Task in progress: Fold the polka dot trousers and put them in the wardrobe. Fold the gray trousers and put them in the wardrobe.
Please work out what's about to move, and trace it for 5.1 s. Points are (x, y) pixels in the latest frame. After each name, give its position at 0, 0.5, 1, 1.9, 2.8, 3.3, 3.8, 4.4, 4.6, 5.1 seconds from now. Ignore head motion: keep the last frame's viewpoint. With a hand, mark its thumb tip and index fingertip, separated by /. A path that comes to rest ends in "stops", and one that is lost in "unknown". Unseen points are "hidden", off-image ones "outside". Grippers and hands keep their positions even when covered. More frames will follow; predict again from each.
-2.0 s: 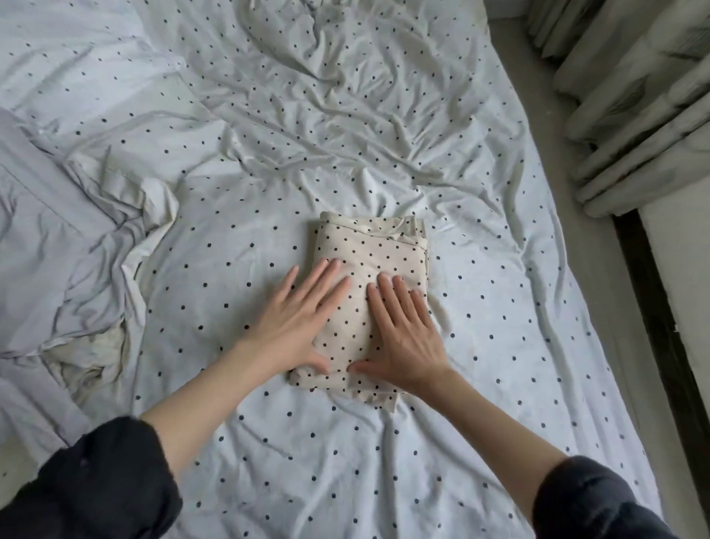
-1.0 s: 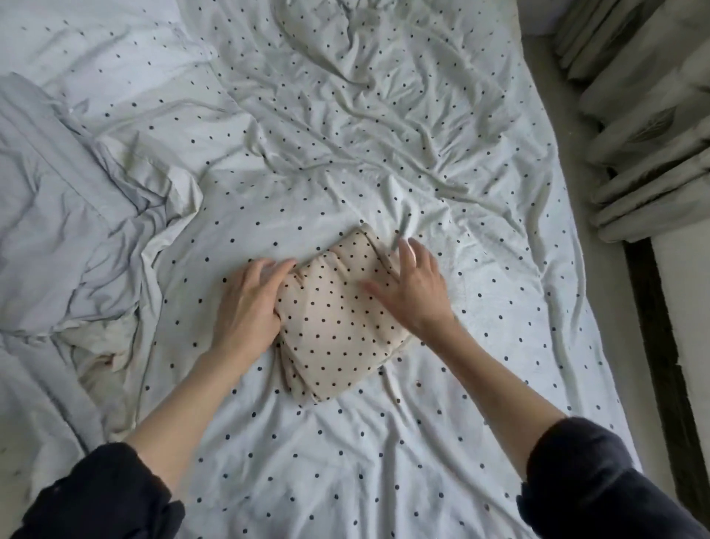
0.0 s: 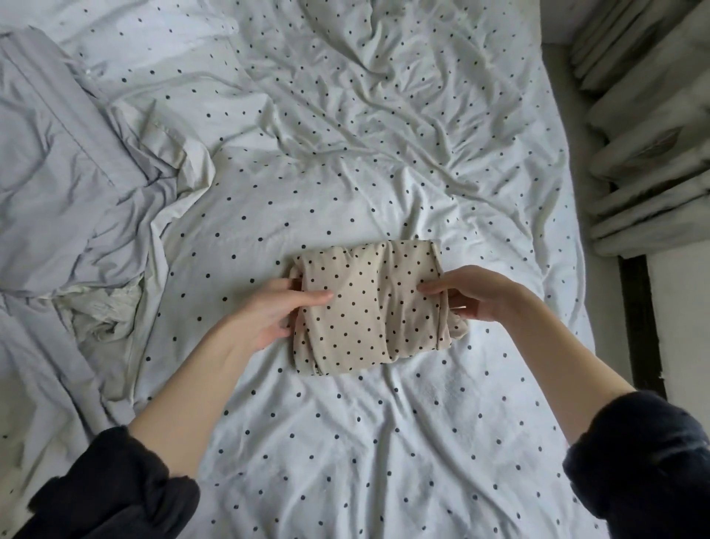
cream polka dot trousers: (372, 307) (377, 306) (461, 378) hidden hidden hidden hidden hidden hidden hidden
left hand: (337, 298)/(327, 288) (345, 298)/(318, 289) (390, 333)/(390, 321) unknown
right hand: (418, 297)/(428, 294) (430, 295)/(424, 291) (557, 398)/(562, 404) unknown

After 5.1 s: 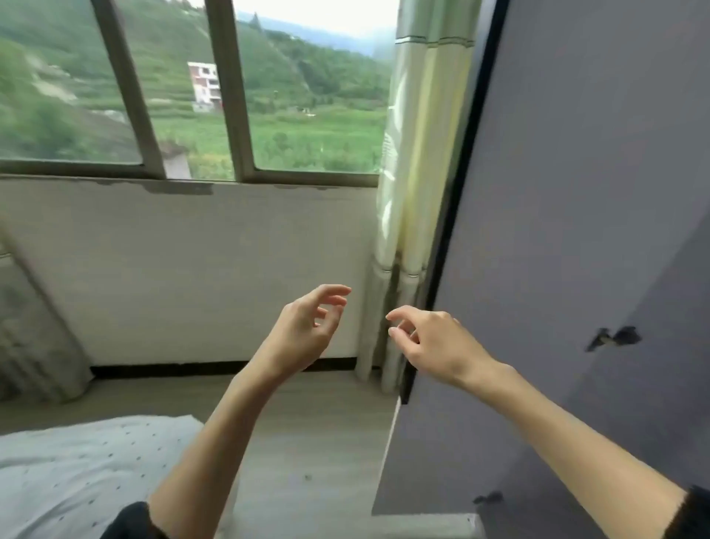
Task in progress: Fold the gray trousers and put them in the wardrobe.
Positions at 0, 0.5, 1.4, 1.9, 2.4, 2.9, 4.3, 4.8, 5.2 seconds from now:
left hand: (341, 306)/(355, 292) outside unknown
right hand: (388, 325)/(382, 315) outside unknown

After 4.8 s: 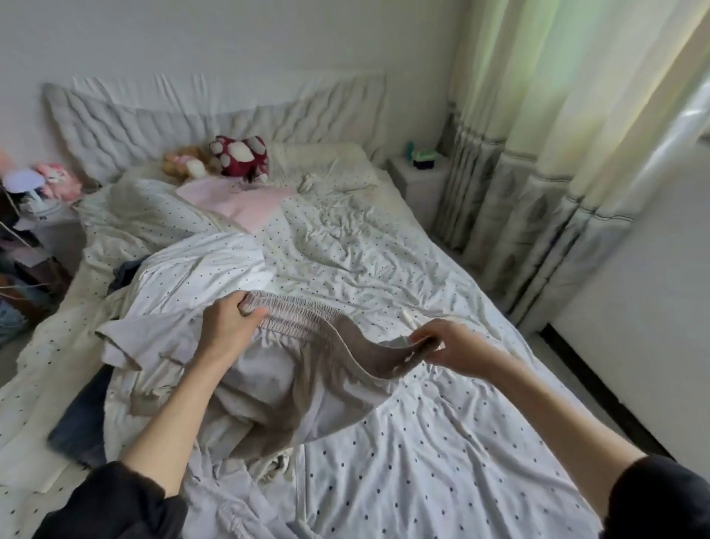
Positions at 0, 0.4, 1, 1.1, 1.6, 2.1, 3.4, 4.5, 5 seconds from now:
light gray trousers: (300, 383) (546, 335) outside outside outside outside (408, 413) (429, 426) (465, 398)
left hand: (267, 305)/(257, 310) (482, 239)/(477, 242) outside outside outside (507, 198)/(538, 185) (303, 415)/(295, 438) (433, 401)/(430, 386) (510, 351)/(510, 341)
right hand: (429, 357)/(411, 341) (685, 250)/(688, 260) outside outside outside outside (327, 444)/(325, 425) (507, 382)/(508, 369) (542, 373)/(544, 372)

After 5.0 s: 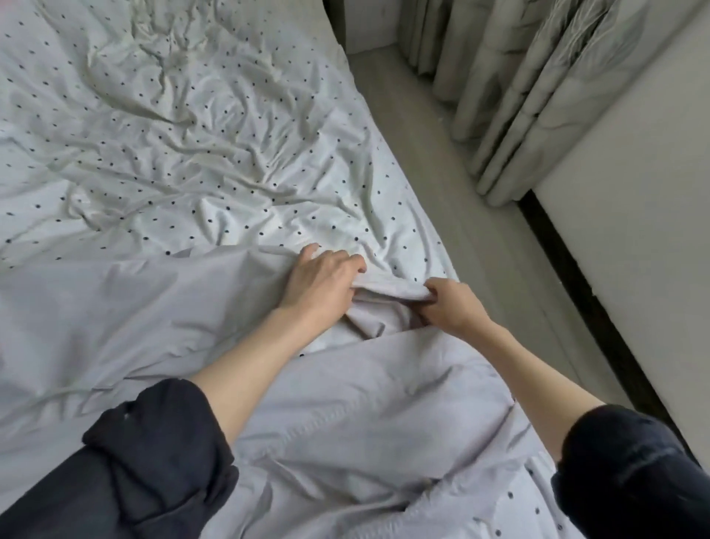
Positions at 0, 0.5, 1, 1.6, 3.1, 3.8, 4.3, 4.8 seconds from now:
light gray trousers: (244, 372) (253, 316) (249, 329) (254, 304) (201, 376) (210, 379) (188, 370) (187, 330)
left hand: (354, 277)/(363, 254) (386, 237)/(380, 229) (365, 253)/(370, 248) (384, 194)/(390, 187) outside/(310, 531) outside outside outside
right hand: (424, 305)/(427, 304) (486, 182)/(471, 169) (481, 246)/(463, 222) (536, 148)/(538, 153) outside/(425, 516) outside/(378, 538) (372, 470)/(366, 453) (281, 201)/(285, 195)

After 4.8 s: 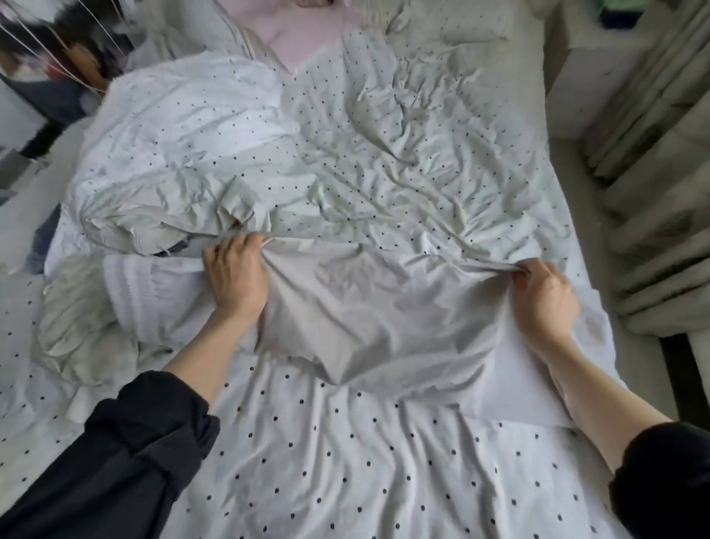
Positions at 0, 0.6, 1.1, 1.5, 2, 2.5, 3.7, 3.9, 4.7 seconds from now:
light gray trousers: (372, 322) (377, 321) (366, 312) (398, 326) (406, 320) (406, 319) (401, 352) stops
left hand: (246, 261)/(258, 243) (305, 243)/(305, 239) (469, 348)/(455, 320) (546, 340)/(555, 301) (543, 349)/(548, 316) (505, 400)/(534, 373) (431, 381)/(422, 344) (357, 353)/(347, 320) (223, 277)/(237, 258)
right hand: (524, 272)/(522, 267) (494, 283)/(503, 264) (599, 426)/(619, 398) (704, 403)/(686, 396) (631, 362)/(636, 351) (590, 420)/(609, 387) (539, 419)/(521, 376) (463, 351)/(464, 316) (258, 294)/(282, 268)

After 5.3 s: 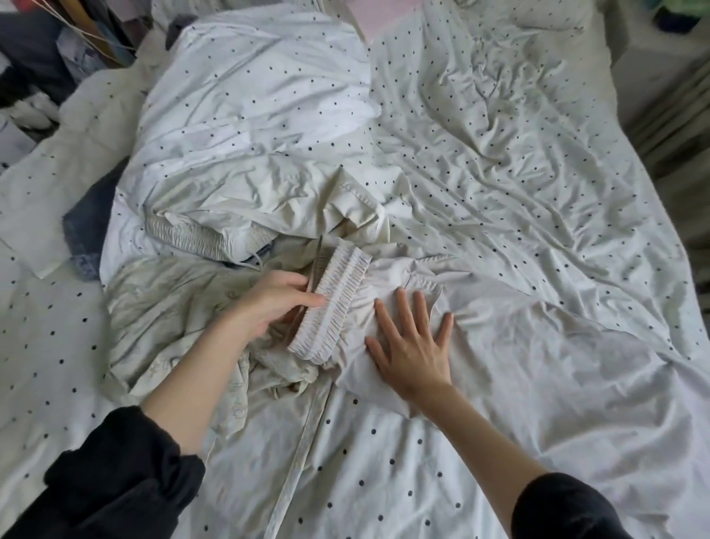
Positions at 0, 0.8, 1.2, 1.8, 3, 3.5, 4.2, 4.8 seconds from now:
light gray trousers: (510, 367) (545, 393) (546, 396) (540, 386) (582, 423) (583, 416) (517, 382) (551, 410)
left hand: (326, 303)/(329, 293) (580, 398)/(571, 378) (459, 322)/(431, 303) (573, 369)/(568, 337) (616, 400)/(607, 388) (659, 415)/(647, 377) (609, 379)/(556, 328) (578, 386)/(564, 365)
right hand: (367, 339)/(375, 304) (683, 390)/(619, 372) (532, 383)/(534, 352) (619, 363)/(578, 348) (661, 468)/(672, 411) (672, 474)/(670, 408) (578, 397)/(555, 357) outside/(688, 419)

